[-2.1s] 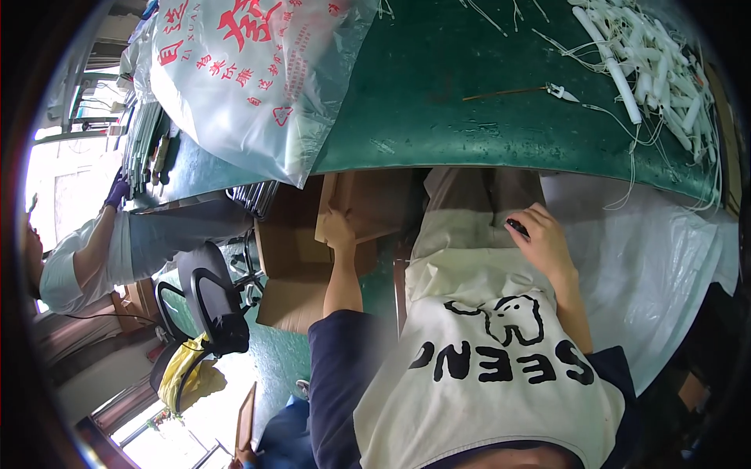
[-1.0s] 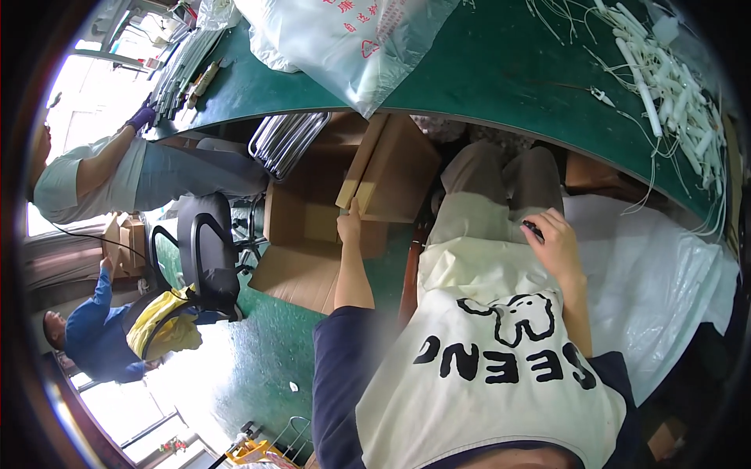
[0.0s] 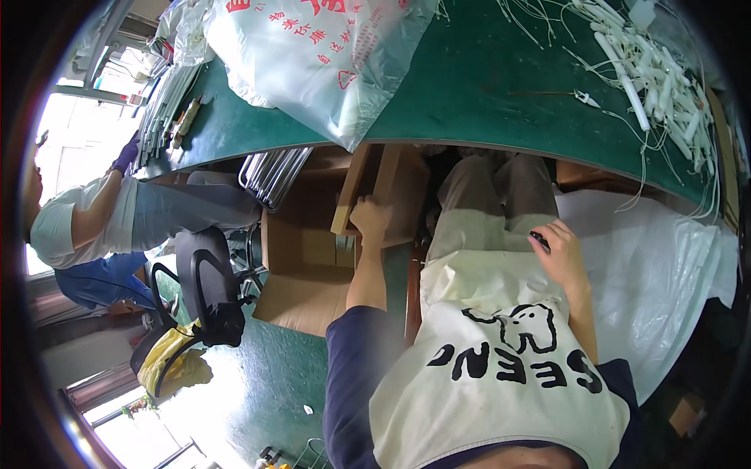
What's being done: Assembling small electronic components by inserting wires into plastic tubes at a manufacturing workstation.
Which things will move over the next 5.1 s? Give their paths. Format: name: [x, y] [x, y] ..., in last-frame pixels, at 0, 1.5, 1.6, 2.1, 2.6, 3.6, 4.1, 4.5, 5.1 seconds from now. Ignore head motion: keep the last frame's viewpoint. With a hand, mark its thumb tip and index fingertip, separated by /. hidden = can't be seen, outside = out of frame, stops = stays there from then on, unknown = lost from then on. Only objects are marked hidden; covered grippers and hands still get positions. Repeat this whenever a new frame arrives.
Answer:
brown cardboard box: [385, 188] [407, 202] stops
small black remote control: [540, 239] [541, 238] [546, 236] [588, 224] [599, 212] [621, 217] [631, 204] [628, 214] [617, 206]
white plastic tube with wires: [627, 84] [627, 84] [627, 84] [627, 84] [627, 84] [665, 39] [632, 180] [622, 191] [609, 179]
left hand: [384, 202]/[374, 201] [409, 214]/[400, 206] [429, 219]/[427, 212] [523, 133]/[519, 116] [517, 87]/[504, 80] [658, 54]/[664, 44] [613, 170]/[638, 185] [612, 133]/[617, 80] [618, 146]/[652, 93]
right hand: [533, 238]/[537, 232] [536, 236]/[540, 230] [541, 234]/[545, 228] [579, 218]/[586, 207] [589, 205]/[598, 196] [611, 209]/[617, 200] [617, 210]/[608, 184] [604, 216]/[611, 195] [596, 204]/[606, 179]

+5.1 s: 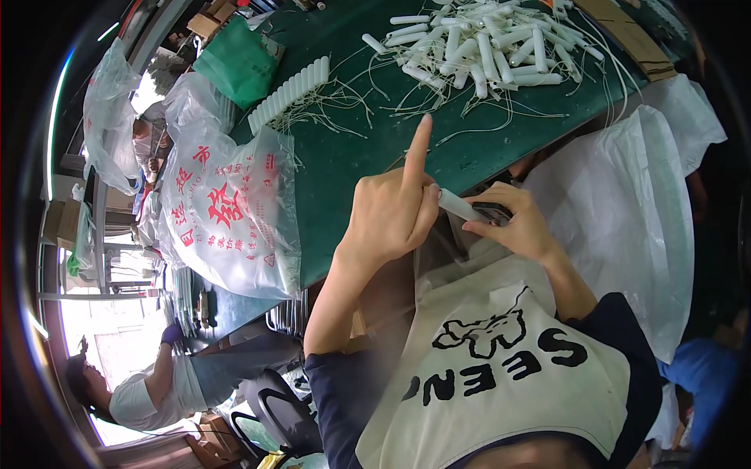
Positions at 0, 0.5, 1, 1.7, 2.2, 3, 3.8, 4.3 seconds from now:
small black remote control: [492, 212] [483, 218] [479, 221] [475, 223] [485, 217] [494, 211] [524, 210] [518, 211]
wooden stick with white flame tip: [394, 165] [394, 165] [394, 165] [394, 165] [394, 163] [452, 184] [426, 220] [417, 217]
white plastic tube with wires: [459, 206] [460, 214] [443, 215] [453, 220] [453, 211] [461, 200] [439, 228] [430, 226]
left hand: [432, 188]/[421, 120] [441, 191]/[443, 126] [411, 173]/[409, 117] [450, 188]/[444, 152] [384, 168]/[377, 167] [439, 191]/[438, 197] [424, 223]/[436, 226] [414, 218]/[427, 224]
right hand: [468, 229]/[467, 201] [464, 230]/[461, 204] [458, 234]/[454, 208] [458, 232]/[453, 207] [465, 228]/[463, 202] [470, 218]/[469, 189] [521, 191]/[510, 189] [514, 202]/[508, 212]

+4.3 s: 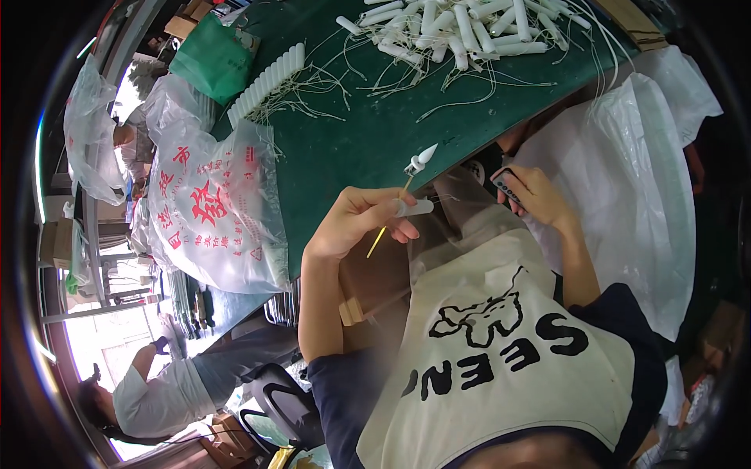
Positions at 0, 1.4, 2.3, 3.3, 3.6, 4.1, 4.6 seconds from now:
small black remote control: [509, 186] [556, 178] [546, 185] [527, 170] [487, 180] [529, 119] [521, 123]
wooden stick with white flame tip: [400, 198] [390, 155] stops
small yellow screwdriver: hidden hidden hidden hidden [418, 178] [269, 54] hidden
white plastic tube with wires: [414, 208] [529, 170] [508, 186] [484, 153] [446, 155] [281, 39] [307, 55]
left hand: [397, 200]/[413, 205] [483, 237]/[487, 221] [427, 186]/[468, 190] [431, 168]/[442, 170] [453, 175]/[447, 162] [288, 37]/[279, 59] [312, 52]/[294, 60]
right hand: [504, 177]/[499, 187] [532, 176]/[537, 163] [529, 176]/[529, 161] [508, 163]/[512, 144] [461, 180]/[466, 157] [504, 113]/[504, 97] [499, 120]/[500, 103]

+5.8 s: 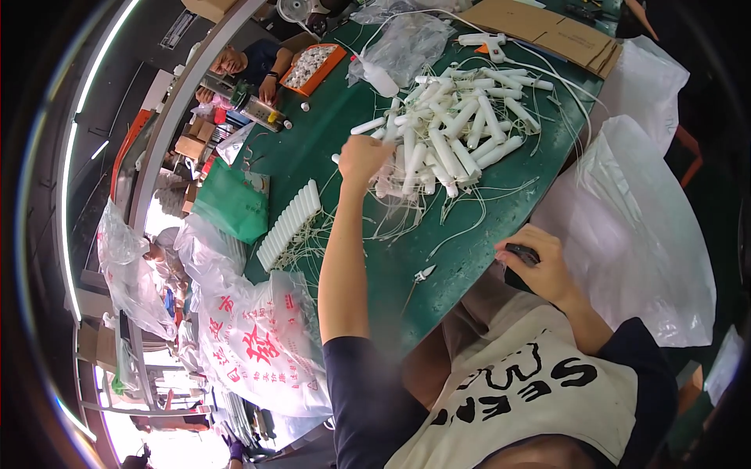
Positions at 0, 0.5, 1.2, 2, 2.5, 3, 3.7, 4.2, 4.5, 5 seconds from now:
small black remote control: [522, 253] [521, 268] [528, 278] [530, 279] [540, 269] [540, 269] [544, 272] [537, 314] [518, 303] [517, 301]
small yellow screwdriver: hidden [298, 149] [259, 148] hidden hidden [375, 102] [256, 153] [439, 347] [442, 325] [445, 308]
white plastic tube with wires: [378, 136] [316, 118] [268, 111] [356, 144] [368, 161] stops
white plastic tube with wires: hidden hidden hidden hidden [440, 122] [400, 92] [294, 83] [493, 326] [483, 309] [483, 306]
left hand: [391, 144]/[379, 147] [317, 120]/[310, 120] [267, 114]/[269, 108] [352, 139]/[355, 145] [458, 126]/[432, 116] [391, 92]/[378, 100] [265, 108]/[269, 107] [477, 337]/[478, 312] [445, 306]/[438, 253] [445, 291]/[438, 249]
right hand: [502, 253]/[502, 243] [498, 270]/[499, 260] [509, 282]/[512, 269] [511, 281]/[513, 273] [521, 270]/[523, 262] [523, 271]/[523, 262] [527, 270]/[527, 261] [511, 355]/[506, 310] [496, 321]/[493, 303] [493, 317]/[492, 299]

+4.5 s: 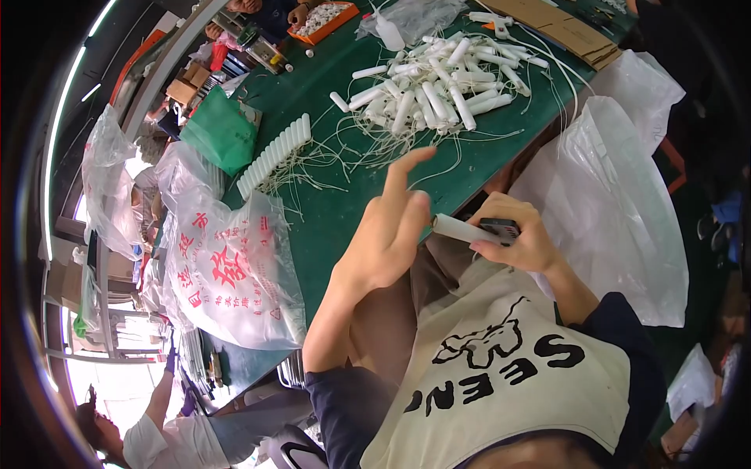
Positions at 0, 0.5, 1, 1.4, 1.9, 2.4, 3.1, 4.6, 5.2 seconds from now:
wooden stick with white flame tip: hidden hidden hidden hidden hidden [394, 215] [443, 217] [413, 241] [397, 201]
small yellow screwdriver: [427, 230] [431, 214] [435, 198] [437, 216] hidden hidden hidden hidden hidden
white plastic tube with wires: [465, 231] [465, 228] [462, 230] [463, 229] [460, 223] [465, 219] [467, 226] [432, 247] [462, 229]
left hand: [432, 208]/[430, 159] [433, 197]/[430, 156] [453, 199]/[444, 162] [429, 190]/[445, 163] [423, 184]/[413, 161] [386, 224]/[376, 225] [442, 219]/[440, 230] [413, 241]/[427, 246] [398, 209]/[400, 204]
right hand: [477, 246]/[476, 225] [474, 241]/[475, 221] [471, 246]/[472, 224] [471, 244]/[472, 222] [469, 237]/[471, 217] [473, 233]/[476, 216] [473, 241]/[476, 222] [483, 221]/[474, 217] [472, 230]/[472, 214]

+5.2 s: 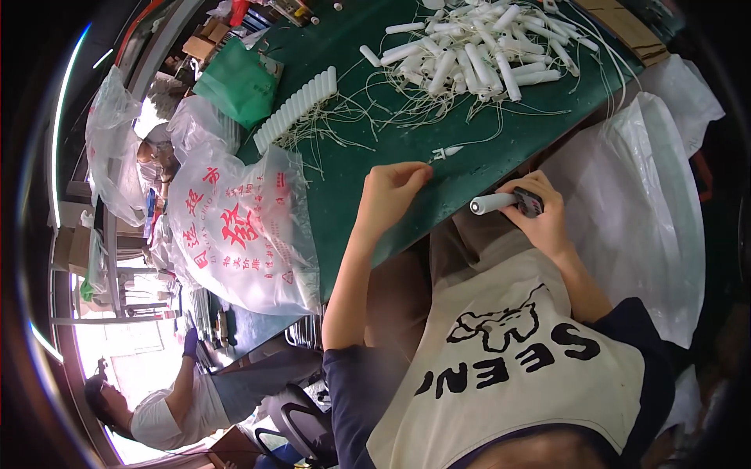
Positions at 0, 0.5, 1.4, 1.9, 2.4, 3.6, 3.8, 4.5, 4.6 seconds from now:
small black remote control: [527, 202] [521, 196] [512, 191] [506, 180] [564, 144] [561, 157] [560, 161] [553, 162] [560, 173]
small yellow screwdriver: hidden hidden hidden [440, 174] [310, 70] hidden hidden [262, 197] hidden
white plastic tube with wires: [494, 203] [478, 188] [472, 178] [470, 157] [324, 69] hidden hidden [330, 61] [330, 61]
white plastic tube with wires: [370, 55] [370, 55] [370, 55] [370, 55] [370, 55] [365, 56] [365, 56] [225, 157] [354, 166]
left hand: [427, 173]/[429, 167] [439, 146]/[461, 161] [450, 147]/[471, 181] [477, 170]/[474, 153] [330, 61]/[318, 75] [377, 56]/[355, 65] [369, 61]/[350, 70] [266, 170]/[298, 132] [358, 214]/[404, 189]
right hand: [504, 205]/[506, 189] [505, 186]/[502, 168] [502, 171]/[490, 158] [484, 182]/[488, 157] [544, 128]/[539, 119] [544, 147]/[543, 141] [544, 152]/[541, 146] [534, 153]/[526, 151] [531, 173]/[520, 166]

